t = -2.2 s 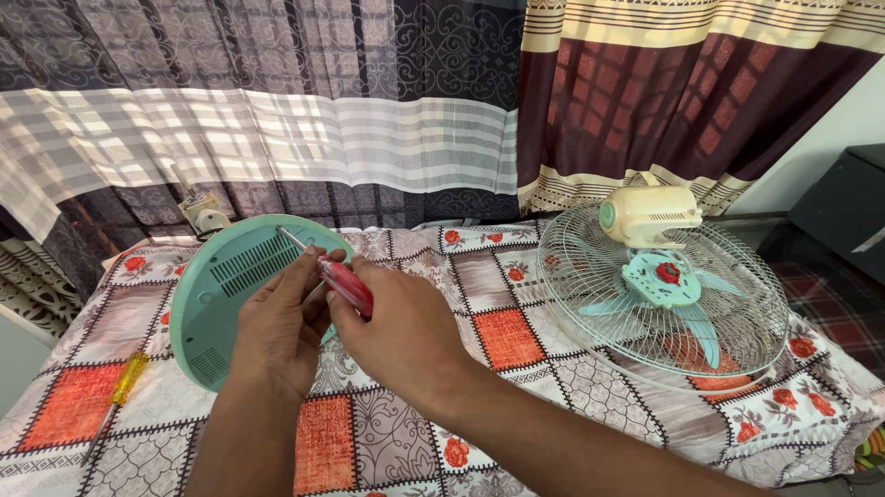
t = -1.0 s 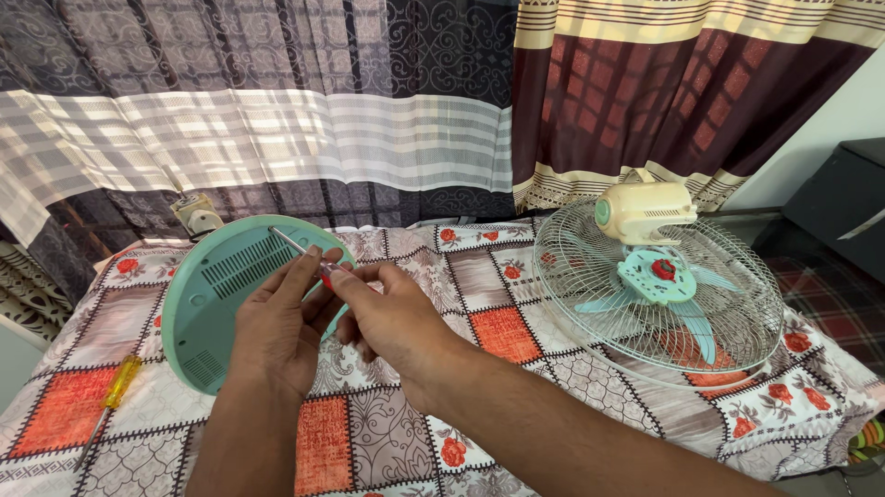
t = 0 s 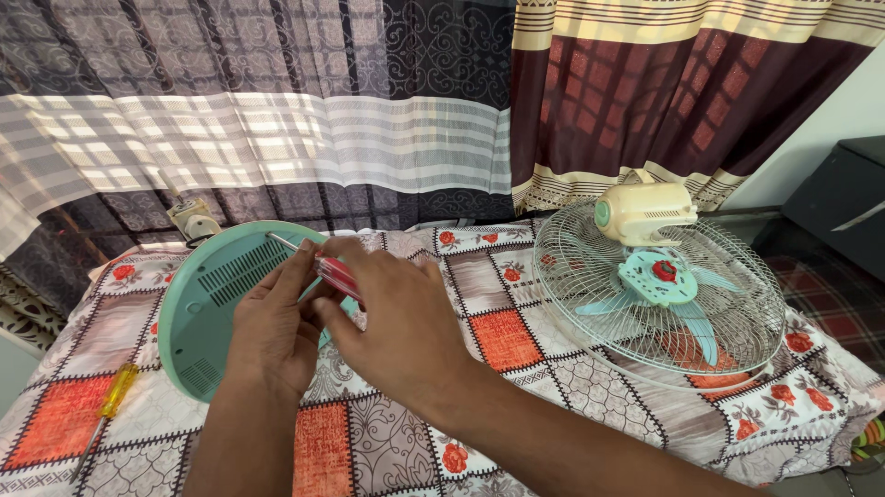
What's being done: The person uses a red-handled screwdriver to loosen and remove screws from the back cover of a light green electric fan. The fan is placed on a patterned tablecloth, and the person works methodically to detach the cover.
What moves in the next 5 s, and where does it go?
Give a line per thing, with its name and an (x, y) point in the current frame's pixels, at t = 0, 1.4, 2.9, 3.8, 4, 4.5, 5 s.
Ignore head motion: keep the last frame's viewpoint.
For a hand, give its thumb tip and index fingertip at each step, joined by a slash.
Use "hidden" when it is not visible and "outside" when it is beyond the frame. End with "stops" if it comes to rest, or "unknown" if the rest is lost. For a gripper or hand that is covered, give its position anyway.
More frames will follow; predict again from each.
right hand: (316, 305)/(328, 249) (352, 303)/(328, 258) (348, 310)/(365, 309) (359, 266)/(334, 321) (358, 274)/(340, 318) (350, 304)/(333, 259) (341, 320)/(338, 224)

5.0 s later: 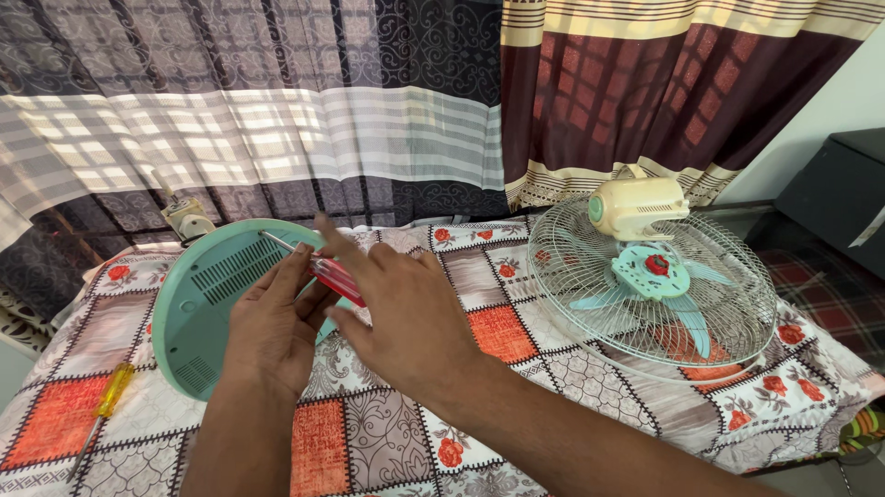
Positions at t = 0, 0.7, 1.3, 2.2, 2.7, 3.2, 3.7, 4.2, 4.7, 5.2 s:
right hand: (333, 316)/(329, 220) (347, 263)/(337, 308) (355, 295)/(320, 249) (367, 258)/(332, 307) (341, 283)/(350, 253) (340, 296)/(319, 244) (378, 252)/(331, 310) (333, 277)/(337, 261) (354, 289)/(321, 260) (386, 238)/(350, 310)

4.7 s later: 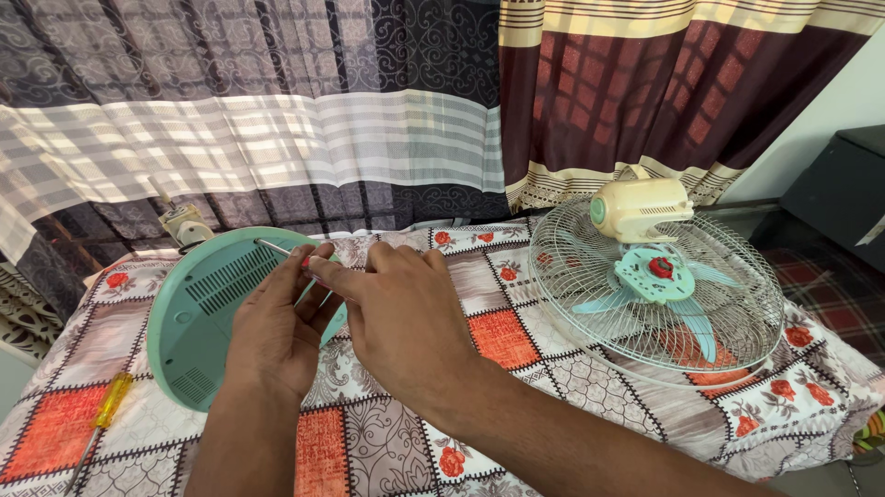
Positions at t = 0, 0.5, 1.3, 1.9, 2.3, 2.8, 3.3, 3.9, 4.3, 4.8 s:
red-handled screwdriver: (306, 262) (318, 270) (325, 274) (313, 271) (318, 275) stops
right hand: (351, 298)/(317, 267) (384, 244)/(347, 318) (340, 290)/(335, 270) (357, 312)/(327, 277) (346, 272)/(381, 274) (357, 278)/(342, 322) (342, 315)/(338, 278) (352, 327)/(329, 276) (364, 264)/(352, 297) (361, 282)/(335, 313)

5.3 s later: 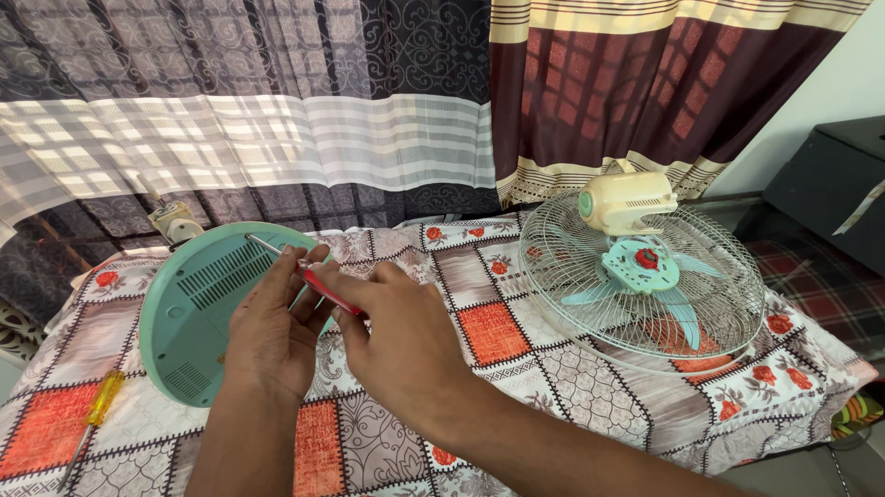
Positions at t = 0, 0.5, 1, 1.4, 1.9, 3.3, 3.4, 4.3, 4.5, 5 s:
red-handled screwdriver: (308, 275) (309, 273) (309, 272) (311, 272) (312, 271) (307, 272) (304, 273) (308, 290) (310, 295) (352, 342)
small metal screw: hidden hidden hidden hidden hidden hidden hidden (246, 235) (250, 238) (289, 271)
left hand: (285, 254)/(300, 255) (283, 254)/(298, 255) (285, 253)/(299, 251) (286, 255)/(300, 253) (288, 252)/(300, 252) (278, 253)/(290, 249) (279, 255)/(289, 249) (235, 243)/(257, 236) (241, 241)/(263, 234) (279, 269)/(291, 267)
right hand: (343, 315)/(315, 272) (347, 325)/(304, 278) (368, 257)/(350, 298) (340, 272)/(325, 300) (341, 314)/(331, 267) (369, 266)/(334, 305) (355, 269)/(328, 302) (334, 338)/(341, 291) (331, 341)/(339, 293) (372, 395)/(381, 355)

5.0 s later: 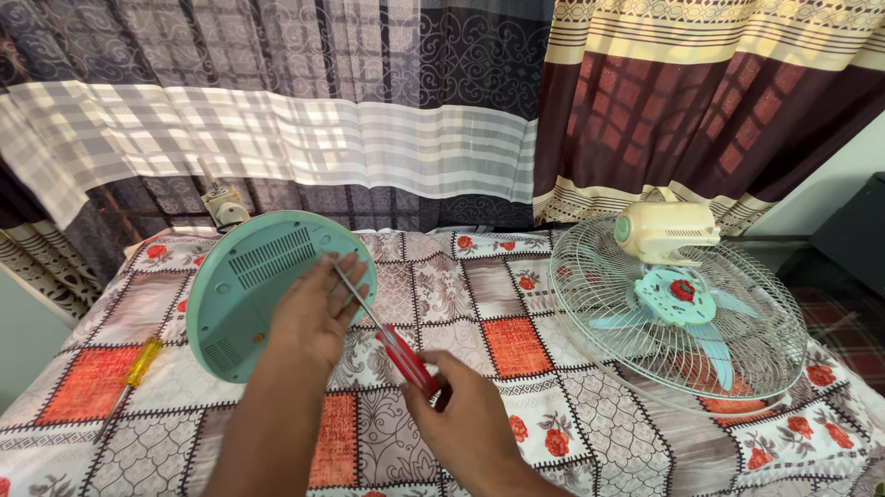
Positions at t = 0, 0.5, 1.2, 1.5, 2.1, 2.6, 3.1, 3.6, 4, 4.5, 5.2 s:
red-handled screwdriver: (389, 337) (416, 366) (357, 429) (336, 426) (435, 389) (434, 404) (427, 394) (401, 350) (390, 316) (383, 320) (380, 318)
small metal screw: (332, 264) (390, 281) hidden hidden hidden (117, 336) (117, 336) hidden hidden hidden hidden
left hand: (326, 261)/(336, 260) (391, 304)/(385, 275) (311, 349)/(326, 344) (238, 358)/(257, 354) (142, 354)/(126, 361) (198, 343)/(168, 350) (197, 404)/(173, 387) (297, 273)/(281, 232) (324, 281)/(320, 238) (325, 279)/(319, 237) (323, 272)/(321, 229)
right hand: (404, 390)/(413, 354) (417, 414)/(422, 393) (364, 480)/(363, 451) (351, 460)/(360, 423) (439, 420)/(452, 400) (439, 432)/(452, 415) (430, 428)/(448, 416) (403, 366)/(406, 364) (393, 319)/(390, 324) (395, 323)/(381, 332) (390, 316)/(378, 324)

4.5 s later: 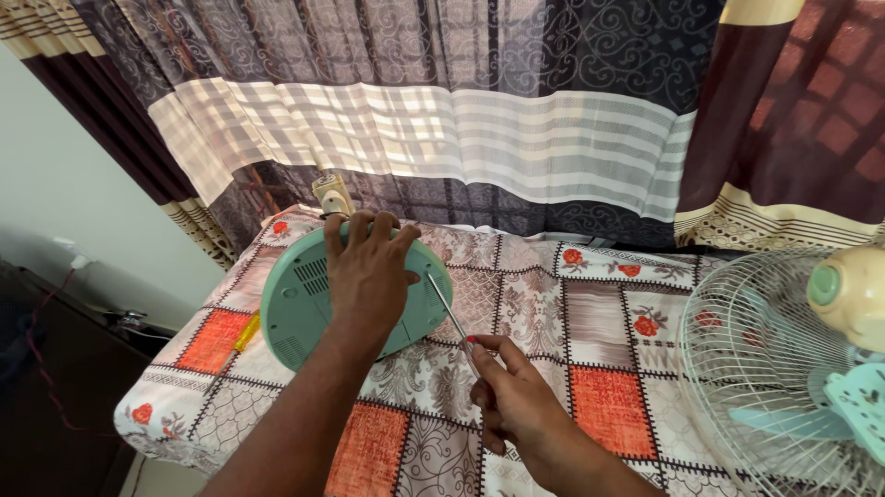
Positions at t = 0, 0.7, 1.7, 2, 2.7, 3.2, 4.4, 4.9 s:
red-handled screwdriver: (467, 341) (463, 339) (468, 316) (465, 323) (456, 303) (444, 284) (470, 318) (470, 313)
left hand: (414, 280)/(414, 234) (414, 272)/(417, 225) (413, 270)/(418, 227) (414, 270)/(421, 227) (415, 268)/(419, 226) (413, 269)/(414, 227) (443, 276)/(444, 275) (463, 291)/(453, 284)
right hand: (478, 350)/(464, 352) (473, 342)/(461, 343) (489, 315)/(454, 328) (481, 311)/(445, 311) (462, 316)/(452, 295) (453, 323)/(447, 295) (484, 318)/(445, 327) (490, 309)/(463, 332)

